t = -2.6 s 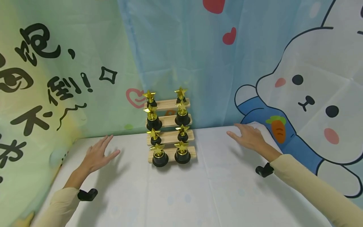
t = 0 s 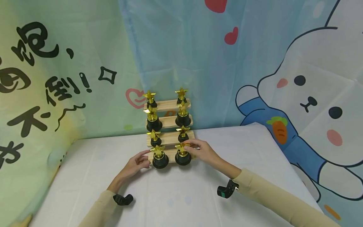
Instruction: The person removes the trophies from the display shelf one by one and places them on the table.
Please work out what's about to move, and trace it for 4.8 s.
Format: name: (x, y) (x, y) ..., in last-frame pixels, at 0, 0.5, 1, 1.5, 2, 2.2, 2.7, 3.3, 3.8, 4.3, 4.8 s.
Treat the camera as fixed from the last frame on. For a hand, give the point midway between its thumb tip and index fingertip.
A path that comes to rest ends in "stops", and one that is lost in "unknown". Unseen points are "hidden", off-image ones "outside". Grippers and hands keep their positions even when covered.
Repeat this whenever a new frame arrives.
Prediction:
large gold star trophy: (183, 154) (183, 155) (184, 156) (178, 169) (165, 184) (162, 186) (160, 189) (158, 187) stops
right hand: (191, 144) (191, 144) (192, 145) (186, 157) (171, 171) (167, 174) (164, 177) (163, 176) (164, 177) (164, 177) (170, 174)

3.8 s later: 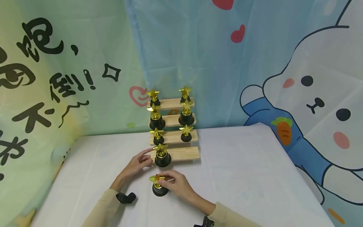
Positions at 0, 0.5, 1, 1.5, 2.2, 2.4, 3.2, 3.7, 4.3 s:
large gold star trophy: (162, 156) (162, 156) (162, 156) (162, 156) (162, 156) (162, 156) (164, 157) (172, 163) (178, 179)
right hand: (167, 176) (167, 176) (172, 173) (177, 151) (169, 145) (169, 145) (172, 146) (181, 152) (187, 166)

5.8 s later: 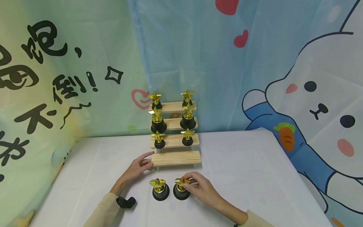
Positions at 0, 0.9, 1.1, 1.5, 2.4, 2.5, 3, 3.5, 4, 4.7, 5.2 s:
small gold star trophy: (188, 137) (188, 137) (188, 137) (188, 137) (188, 137) (188, 137) (187, 137) (187, 138) (187, 141) (194, 159) (202, 171)
right hand: (189, 179) (189, 179) (190, 178) (198, 168) (203, 131) (201, 129) (197, 129) (197, 130) (198, 134) (205, 150) (212, 163)

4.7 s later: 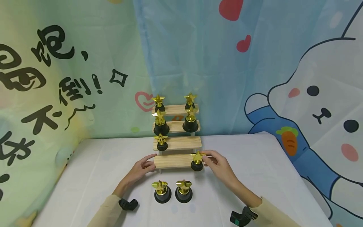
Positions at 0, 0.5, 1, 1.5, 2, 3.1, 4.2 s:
small gold star trophy: (197, 161) (204, 174) (205, 188) (205, 192) stops
right hand: (207, 153) (215, 165) (214, 178) (214, 183) (215, 186) (219, 173) (193, 143)

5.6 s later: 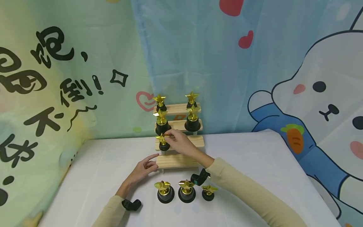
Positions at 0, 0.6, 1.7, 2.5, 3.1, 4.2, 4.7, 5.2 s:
small gold star trophy: (163, 143) (163, 143) (166, 147) (177, 157) (186, 163) (218, 174) (229, 184) (232, 193)
right hand: (173, 135) (172, 136) (174, 141) (186, 152) (195, 157) (227, 167) (237, 176) (239, 186)

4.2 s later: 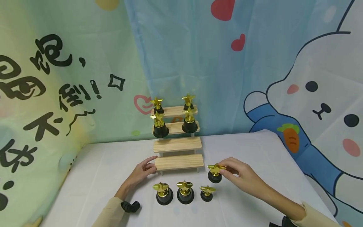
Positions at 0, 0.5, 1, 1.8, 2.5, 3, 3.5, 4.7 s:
small gold star trophy: (215, 173) (226, 183) (229, 193) stops
right hand: (223, 167) (233, 176) (236, 185) (237, 189) (244, 180) (234, 144) (213, 115) (198, 110)

